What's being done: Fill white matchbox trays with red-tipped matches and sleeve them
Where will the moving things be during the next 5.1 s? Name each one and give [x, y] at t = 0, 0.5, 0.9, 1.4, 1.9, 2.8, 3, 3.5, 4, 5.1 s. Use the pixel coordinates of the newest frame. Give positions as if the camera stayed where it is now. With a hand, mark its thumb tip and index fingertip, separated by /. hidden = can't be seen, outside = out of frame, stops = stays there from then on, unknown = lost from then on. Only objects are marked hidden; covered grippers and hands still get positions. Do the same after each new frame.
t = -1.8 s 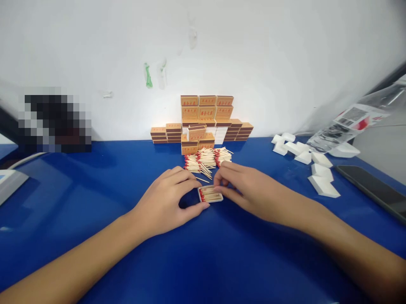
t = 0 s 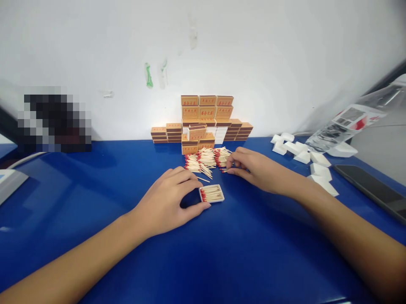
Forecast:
white matchbox tray with matches: [212, 193] [211, 194] [210, 193] [210, 193] [210, 193] [211, 194] [211, 195] [211, 193] [211, 195] [217, 207]
small bunch of red-tipped matches: [226, 170] [226, 172] [226, 171] [226, 173] [226, 175] [212, 190] hidden hidden hidden hidden
left hand: [208, 203]/[206, 191] [208, 202]/[204, 191] [208, 202]/[205, 191] [208, 202]/[204, 191] [207, 202]/[204, 190] [208, 203]/[204, 191] [210, 205]/[205, 192] [209, 203]/[204, 190] [209, 204]/[206, 191] [213, 219]/[210, 205]
right hand: [229, 168]/[231, 172] [228, 169]/[234, 175] [229, 171]/[232, 172] [231, 170]/[236, 177] [228, 171]/[235, 178] [223, 187]/[222, 192] [223, 189]/[220, 195] [224, 189]/[227, 188] [217, 192]/[218, 196] [206, 173]/[213, 171]

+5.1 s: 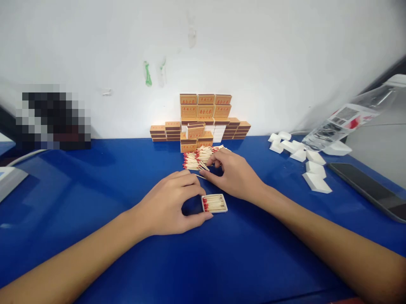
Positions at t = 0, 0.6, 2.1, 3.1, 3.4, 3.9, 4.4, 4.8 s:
white matchbox tray with matches: [214, 203] [208, 189] [209, 191] [208, 190] [208, 190] [208, 192] stops
small bunch of red-tipped matches: [204, 167] [214, 170] [210, 190] [208, 189] [209, 189] hidden hidden hidden
left hand: [211, 214]/[208, 201] [206, 198]/[203, 187] [206, 199]/[202, 188] stops
right hand: [204, 171]/[211, 169] [219, 171]/[226, 174] [220, 190]/[222, 194] [220, 191]/[222, 197] [216, 191]/[221, 197] [216, 191]/[219, 195] [215, 191]/[213, 195] [216, 181]/[211, 186]

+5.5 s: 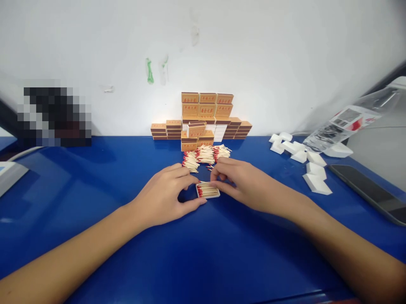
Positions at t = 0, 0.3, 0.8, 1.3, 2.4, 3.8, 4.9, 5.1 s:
red-tipped match: hidden hidden [218, 175] [207, 184] hidden hidden hidden hidden
red-tipped match: hidden hidden hidden hidden hidden [215, 168] [207, 187] hidden
right hand: [213, 181]/[218, 185] [214, 181]/[215, 184] [225, 173]/[230, 178] [214, 182]/[216, 186] [217, 174]/[221, 181] [222, 169]/[226, 171] [212, 189]/[216, 193] [212, 188]/[215, 192]

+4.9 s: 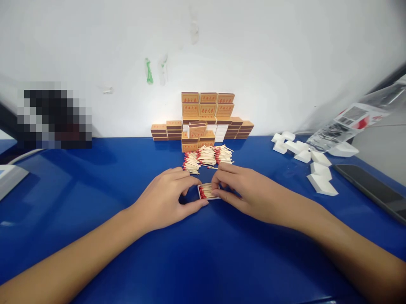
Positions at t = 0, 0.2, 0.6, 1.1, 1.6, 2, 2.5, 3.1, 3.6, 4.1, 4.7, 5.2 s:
white matchbox tray with matches: [209, 192] [209, 192] [210, 192] [209, 192] [209, 191] [208, 190] [208, 190] [208, 191] [208, 190] [206, 188] [205, 184] [202, 170]
orange matchbox sleeve: [247, 123] [247, 123] [247, 123] [247, 123] [247, 123] [247, 123] [247, 123] [247, 123] [247, 123] [247, 123] [248, 115] [223, 160]
red-tipped match: hidden hidden [213, 167] [213, 170] [209, 188] hidden hidden hidden hidden hidden hidden hidden
left hand: [206, 201]/[201, 190] [206, 201]/[202, 190] [207, 201]/[203, 189] [206, 199]/[203, 188] [206, 198]/[201, 187] [205, 198]/[201, 189] [205, 199]/[201, 189] [204, 198]/[201, 189] [205, 199]/[203, 188] [204, 197]/[200, 188] [203, 193]/[199, 182] [198, 182]/[195, 167]
right hand: [213, 191]/[218, 195] [214, 190]/[217, 194] [221, 170]/[222, 171] [222, 167]/[223, 172] [215, 186]/[215, 190] [215, 190]/[209, 193] [215, 193]/[208, 196] [216, 193]/[201, 193] [225, 167]/[215, 169] [255, 118]/[257, 124] [251, 109]/[256, 119] [225, 151]/[227, 164]

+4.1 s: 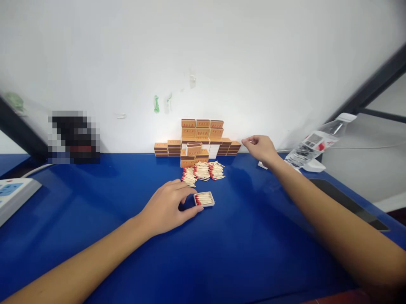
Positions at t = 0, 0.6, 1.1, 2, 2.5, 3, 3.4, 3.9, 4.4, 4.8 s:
white matchbox tray with matches: [204, 199] [202, 196] [200, 184] [200, 182] [199, 180] [196, 183] hidden hidden hidden hidden
orange matchbox sleeve: [236, 143] [236, 139] [216, 176] [216, 179] [217, 180] [205, 184] [203, 197] [200, 194] [187, 184] [160, 144]
left hand: [202, 207]/[198, 200] [201, 203]/[197, 194] [197, 194]/[194, 181] [197, 189]/[192, 175] [197, 187]/[191, 174] [200, 191]/[197, 175] [210, 214]/[203, 181] [208, 212]/[202, 180] [197, 199]/[191, 174] [161, 146]/[153, 142]
right hand: [243, 141]/[244, 145] [238, 134]/[243, 142] [218, 169]/[221, 179] [219, 174]/[221, 186] [220, 178]/[221, 185] [210, 189]/[193, 180] [209, 196]/[192, 188] [207, 196]/[191, 186] [213, 183]/[202, 179] [217, 179]/[208, 176]

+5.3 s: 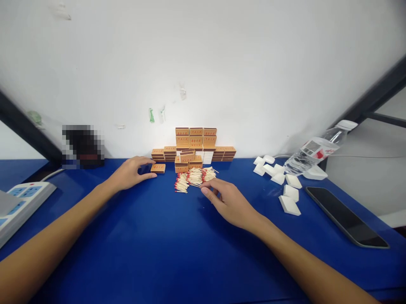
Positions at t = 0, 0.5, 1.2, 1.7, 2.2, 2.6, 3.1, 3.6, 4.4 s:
orange matchbox sleeve: [158, 168] [152, 146] [157, 149] stops
orange matchbox sleeve: [230, 149] [230, 149] [230, 149] [230, 149] [230, 148] [236, 167] [235, 170] stops
empty white matchbox tray: [259, 170] [259, 170] [259, 170] hidden hidden hidden [258, 170] [237, 181] [190, 207]
left hand: [157, 175]/[156, 164] [150, 151]/[148, 144] [169, 174]/[168, 176] [169, 189]/[169, 188] [170, 190]/[170, 190] [172, 193]/[172, 192] [172, 193]/[172, 192] [187, 218]/[185, 196] [185, 214]/[189, 200]
right hand: [202, 188]/[201, 194] [203, 187]/[203, 195] [208, 184]/[211, 191] [230, 149]/[234, 148] [232, 147]/[235, 148] [241, 163]/[244, 166] [255, 169]/[258, 172] [185, 209]/[191, 213] [209, 183]/[211, 180]

